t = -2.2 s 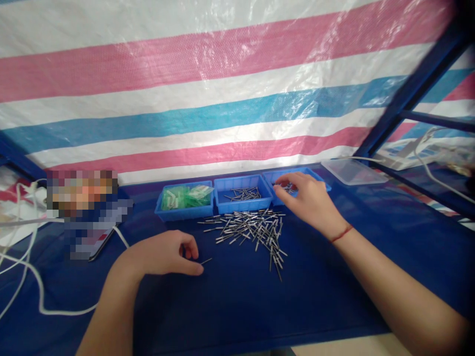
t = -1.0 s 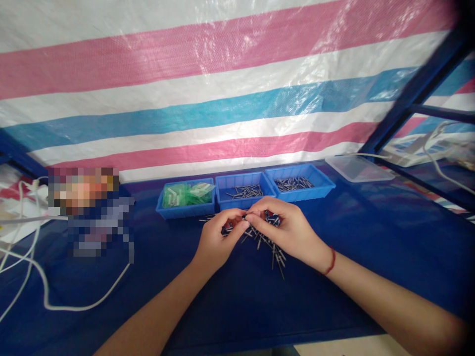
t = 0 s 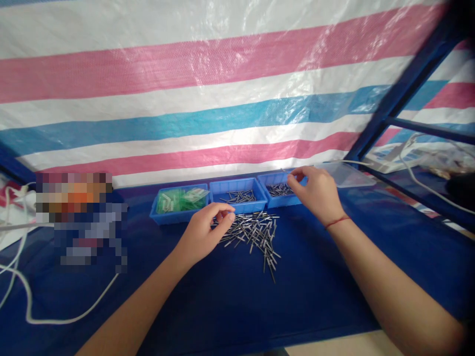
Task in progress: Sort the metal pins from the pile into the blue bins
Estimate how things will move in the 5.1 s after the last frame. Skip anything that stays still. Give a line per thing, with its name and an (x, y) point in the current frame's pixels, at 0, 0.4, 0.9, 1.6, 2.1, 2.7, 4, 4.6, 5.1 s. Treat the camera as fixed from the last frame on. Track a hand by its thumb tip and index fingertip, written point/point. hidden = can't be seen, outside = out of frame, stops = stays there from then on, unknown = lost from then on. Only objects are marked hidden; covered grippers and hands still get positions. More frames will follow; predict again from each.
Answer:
thin metal pin: hidden hidden (237, 225) (236, 218) (239, 215) hidden hidden hidden hidden
left hand: (232, 216)/(235, 213) (239, 238)/(241, 236) (237, 228)/(237, 230) (234, 219)/(235, 218) (233, 218)/(233, 216) (251, 251)/(238, 245) (235, 219)/(235, 218) (234, 220)/(235, 218) (252, 261)/(250, 254)
right hand: (291, 177)/(291, 179) (254, 208)/(250, 206) (239, 228)/(241, 233) (238, 226)/(235, 228) (243, 218)/(243, 218) (288, 175)/(287, 174) (240, 224)/(236, 227) (243, 220)/(243, 220) (291, 174)/(290, 174)

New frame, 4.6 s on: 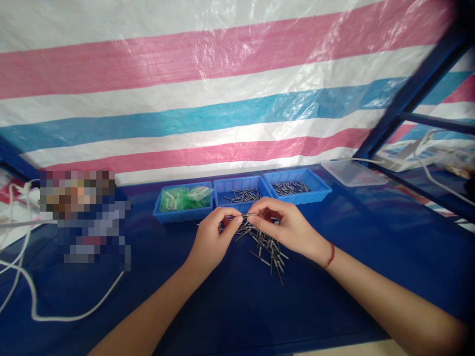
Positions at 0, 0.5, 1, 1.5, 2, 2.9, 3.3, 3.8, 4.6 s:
thin metal pin: (264, 261) (261, 264) (251, 244) (242, 223) (243, 218) hidden hidden hidden hidden
thin metal pin: hidden hidden hidden hidden hidden (230, 238) (228, 234) (245, 224) (281, 176)
left hand: (240, 219)/(240, 218) (258, 262)/(256, 255) (244, 234)/(243, 238) (240, 221)/(240, 213) (240, 218)/(241, 216) (227, 245)/(222, 245) (226, 236)/(225, 241) (248, 231)/(243, 233) (235, 241)/(229, 238)
right hand: (250, 220)/(249, 220) (299, 172)/(298, 171) (258, 218)/(255, 219) (246, 229)/(244, 235) (248, 224)/(246, 228) (287, 182)/(286, 181) (256, 213)/(252, 215) (246, 223)/(248, 228) (287, 182)/(285, 182)

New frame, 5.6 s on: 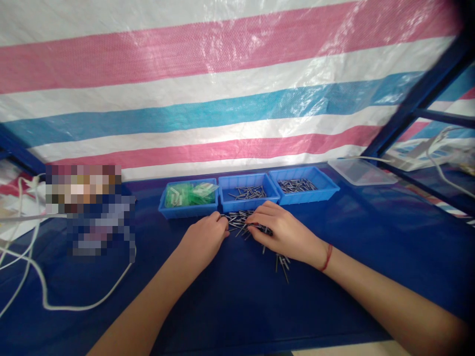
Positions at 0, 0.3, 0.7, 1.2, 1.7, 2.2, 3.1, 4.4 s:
thin metal pin: hidden (245, 222) (247, 218) (283, 173) hidden hidden hidden hidden
thin metal pin: hidden hidden hidden hidden (242, 225) (249, 221) (283, 182) hidden
left hand: (226, 232)/(223, 234) (242, 227)/(240, 230) (249, 225)/(246, 227) (244, 233)/(238, 230) (240, 226)/(239, 230) (247, 220)/(247, 223) (247, 234)/(241, 231) (243, 216)/(244, 208)
right hand: (251, 228)/(248, 229) (249, 224)/(249, 223) (251, 220)/(253, 223) (290, 182)/(289, 187) (267, 205)/(267, 209) (250, 227)/(247, 231) (286, 182)/(285, 186) (253, 221)/(252, 226)

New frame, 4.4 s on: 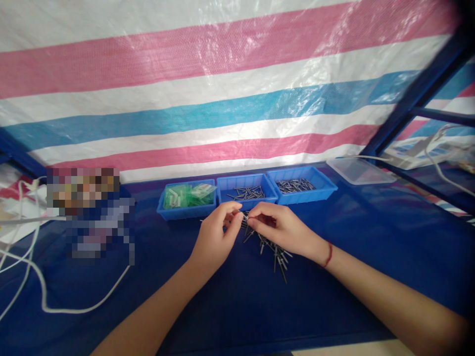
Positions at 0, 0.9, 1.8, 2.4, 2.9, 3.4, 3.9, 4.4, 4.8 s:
thin metal pin: hidden hidden hidden hidden hidden (246, 227) (247, 215) stops
left hand: (241, 216)/(242, 209) (246, 221)/(247, 220) (243, 218)/(246, 216) (242, 216)/(242, 216) (249, 232)/(245, 224) (244, 228)/(240, 231) (246, 218)/(242, 217) (243, 214)/(242, 216) (245, 218)/(247, 219)
right hand: (250, 222)/(249, 226) (255, 214)/(257, 215) (250, 225)/(249, 232) (253, 216)/(247, 218) (286, 179)/(284, 185) (258, 213)/(255, 209) (251, 219)/(249, 224) (251, 218)/(245, 220) (255, 213)/(253, 215)

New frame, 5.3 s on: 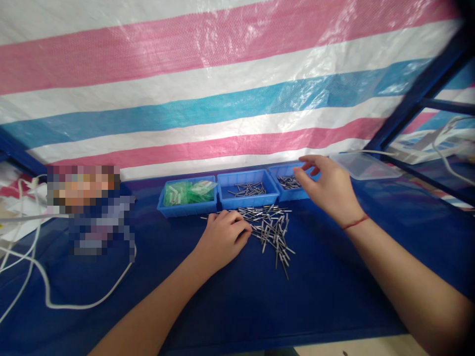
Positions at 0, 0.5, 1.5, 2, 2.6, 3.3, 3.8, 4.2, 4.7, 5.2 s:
thin metal pin: hidden (250, 214) (266, 193) hidden hidden hidden hidden hidden hidden hidden
thin metal pin: hidden hidden hidden hidden (237, 224) (250, 211) (246, 211) (288, 165) hidden hidden
left hand: (251, 233)/(251, 234) (245, 217)/(248, 218) (245, 221)/(248, 217) (230, 224)/(232, 224) (233, 225)/(230, 227) (247, 217)/(245, 221) (247, 217)/(248, 215) (242, 225)/(243, 223) (242, 219)/(242, 222) (248, 220)/(244, 221)
right hand: (297, 170)/(298, 161) (257, 222)/(256, 228) (273, 191)/(271, 197) (290, 175)/(288, 172) (265, 201)/(260, 203) (255, 212)/(256, 213) (258, 214)/(255, 216) (294, 171)/(292, 177) (265, 203)/(264, 208) (253, 214)/(255, 217)

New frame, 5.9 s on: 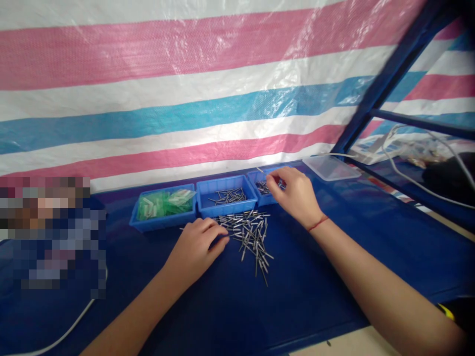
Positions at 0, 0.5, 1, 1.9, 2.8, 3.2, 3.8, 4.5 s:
thin metal pin: hidden hidden hidden (201, 234) (224, 227) (227, 224) (270, 174) hidden
thin metal pin: hidden hidden hidden hidden hidden hidden (208, 236) (226, 226)
left hand: (226, 238)/(226, 236) (221, 230)/(220, 234) (218, 224)/(219, 224) (195, 234)/(196, 233) (225, 231)/(226, 235) (224, 231)/(224, 232) (203, 238)/(206, 236) (225, 231)/(224, 232)
right hand: (266, 179)/(266, 183) (231, 235)/(230, 238) (226, 232)/(221, 231) (273, 174)/(272, 169) (226, 229)/(226, 233) (230, 223)/(229, 227) (273, 172)/(274, 181) (228, 225)/(233, 230)

